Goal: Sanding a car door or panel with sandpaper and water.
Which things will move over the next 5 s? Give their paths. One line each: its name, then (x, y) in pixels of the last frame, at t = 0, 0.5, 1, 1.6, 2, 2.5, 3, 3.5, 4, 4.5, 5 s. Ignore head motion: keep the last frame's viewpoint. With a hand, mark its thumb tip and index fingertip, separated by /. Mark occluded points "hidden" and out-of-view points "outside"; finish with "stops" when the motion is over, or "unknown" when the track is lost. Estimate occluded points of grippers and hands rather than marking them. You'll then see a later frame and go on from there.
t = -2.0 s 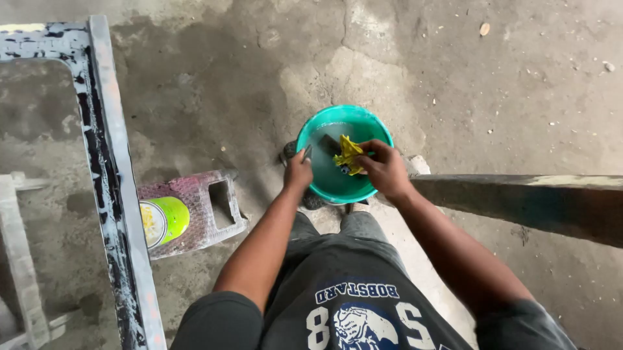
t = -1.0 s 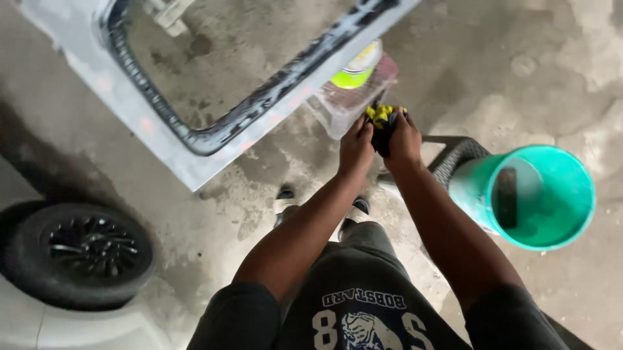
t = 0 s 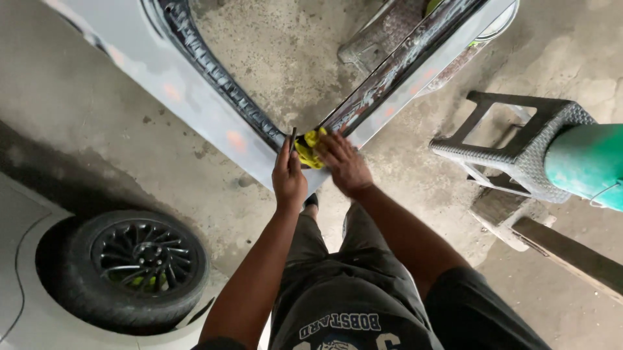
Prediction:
yellow and dark rag: (311, 148) (400, 42) (326, 167) (311, 116) (281, 76) (299, 130) outside (292, 130) (294, 116) (351, 42) (311, 117)
black sandpaper with yellow backing: (293, 139) (283, 140) (289, 134) (252, 123) (238, 121) (257, 102) (259, 67) (300, 79) (343, 130) (363, 141) (378, 126)
left hand: (294, 153)/(289, 137) (283, 153)/(278, 139) (292, 148)/(287, 133) (254, 138)/(251, 119) (239, 137)/(235, 119) (257, 117)/(255, 99) (250, 87)/(253, 62) (288, 95)/(300, 75) (330, 157)/(347, 122) (366, 70)/(385, 58) (325, 152)/(336, 128)
right hand: (331, 162)/(316, 146) (396, 71)/(404, 42) (348, 180)/(334, 162) (306, 139)/(306, 113) (271, 116)/(274, 79) (293, 160)/(292, 133) outside (267, 149)/(281, 123) (347, 131)/(343, 121) (354, 145)/(363, 129) (370, 128)/(389, 113)

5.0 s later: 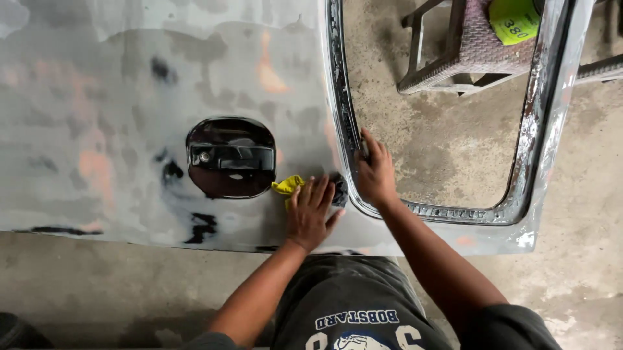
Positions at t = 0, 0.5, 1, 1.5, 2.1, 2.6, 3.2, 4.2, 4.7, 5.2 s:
yellow and dark rag: (304, 189) (283, 119) (280, 100) (276, 93) (272, 88) (272, 87) stops
black sandpaper with yellow backing: (363, 148) (344, 150) (349, 147) (337, 92) (331, 64) (332, 76) (339, 99) (335, 96) (330, 51) (344, 119)
left hand: (337, 205)/(330, 180) (309, 117)/(306, 90) (304, 91)/(292, 67) (298, 86)/(288, 57) (296, 80)/(288, 69) (295, 77)/(286, 66) (300, 90)/(285, 55) stops
right hand: (358, 156)/(364, 130) (347, 155)/(363, 127) (346, 153)/(360, 139) (331, 93)/(346, 88) (327, 69)/(339, 67) (328, 77)/(340, 73) (334, 98)/(345, 97) (329, 94)/(340, 92) (328, 54)/(340, 53) (337, 114)/(347, 115)

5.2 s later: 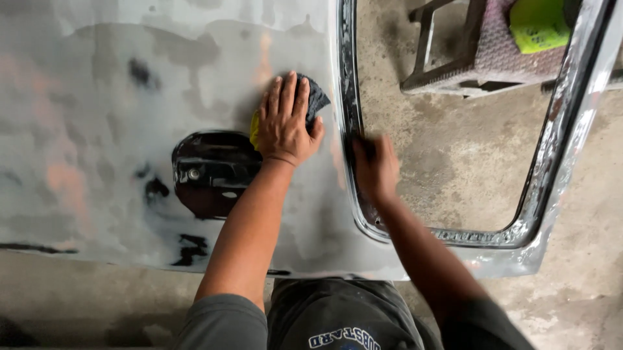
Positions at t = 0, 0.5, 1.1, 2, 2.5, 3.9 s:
yellow and dark rag: (288, 111) (289, 114) (292, 117) (292, 141) (290, 133) (285, 128)
black sandpaper with yellow backing: (362, 149) (368, 211) (367, 192) (370, 182) (372, 205) (356, 135)
left hand: (317, 118)/(303, 78) (317, 119)/(302, 80) (322, 127)/(304, 89) (322, 151)/(311, 116) (321, 140)/(312, 104) (314, 133)/(304, 96)
right hand: (355, 144)/(366, 144) (366, 208)/(373, 203) (365, 188)/(372, 185) (367, 179)/(369, 174) (367, 198)/(372, 194) (351, 127)/(362, 124)

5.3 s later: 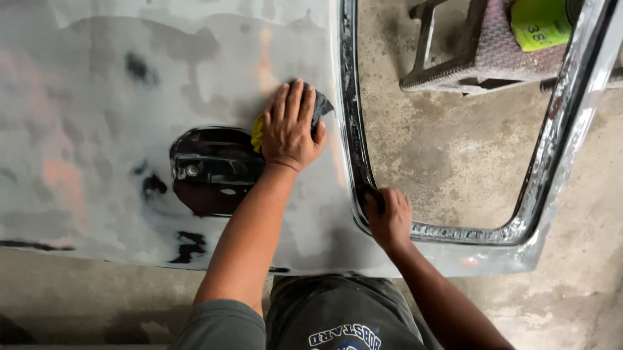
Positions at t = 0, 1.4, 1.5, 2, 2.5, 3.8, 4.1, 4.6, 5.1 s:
yellow and dark rag: (291, 116) (321, 174) (322, 174) (319, 177) (320, 175) (292, 122) (295, 120) (309, 150) (324, 243)
black sandpaper with yellow backing: (373, 199) (387, 197) (383, 187) (382, 180) (392, 205) (368, 106) (374, 91) (406, 229) (393, 268)
left hand: (320, 123)/(309, 87) (349, 182)/(336, 150) (351, 184)/(337, 153) (349, 183)/(336, 152) (349, 183)/(335, 151) (318, 128)/(305, 93) (321, 127)/(309, 91) (342, 159)/(329, 122) (346, 266)/(360, 242)
right hand: (369, 198)/(378, 194) (380, 201)/(382, 192) (380, 189)/(385, 185) (380, 180)/(385, 176) (388, 204)/(393, 200) (366, 100)/(375, 101) (370, 87)/(381, 87) (402, 228)/(410, 226) (394, 269)/(404, 263)

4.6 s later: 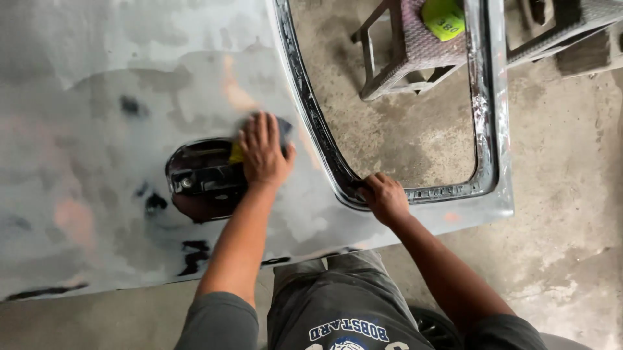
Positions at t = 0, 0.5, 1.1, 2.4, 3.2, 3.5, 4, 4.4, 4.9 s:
yellow and dark rag: (261, 140) (295, 217) (305, 244) (316, 250) (425, 226) (381, 237) (289, 255) (330, 246) (420, 250)
black sandpaper with yellow backing: (364, 190) (365, 229) (376, 238) (396, 241) (471, 236) (444, 237) (385, 249) (408, 266) (461, 255)
left hand: (290, 142)/(270, 113) (320, 234)/(325, 208) (316, 264)/(326, 248) (354, 251)/(347, 225) (452, 248)/(464, 227) (409, 258)/(417, 233) (321, 262)/(317, 236) (363, 254)/(369, 234) (442, 251)/(449, 241)
right hand: (360, 190)/(367, 186) (365, 228)/(374, 222) (375, 236)/(385, 231) (395, 240)/(404, 233) (473, 234)/(481, 231) (446, 234)/(453, 230) (387, 251)/(394, 245) (411, 266)/(417, 259) (467, 258)/(473, 247)

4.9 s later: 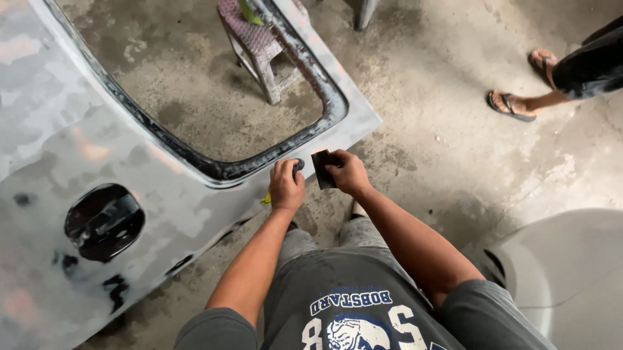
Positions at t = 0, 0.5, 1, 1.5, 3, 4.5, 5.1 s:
yellow and dark rag: (280, 183) (326, 118) (364, 92) (340, 89) outside outside outside
black sandpaper with yellow backing: (325, 167) (365, 112) (376, 76) (368, 71) outside outside outside
left hand: (300, 172)/(296, 162) (336, 117)/(328, 104) (383, 93)/(368, 75) (355, 77)/(350, 82) outside outside outside
right hand: (328, 167)/(331, 155) (362, 111)/(367, 106) (372, 79)/(379, 77) (378, 55)/(375, 55) outside outside outside

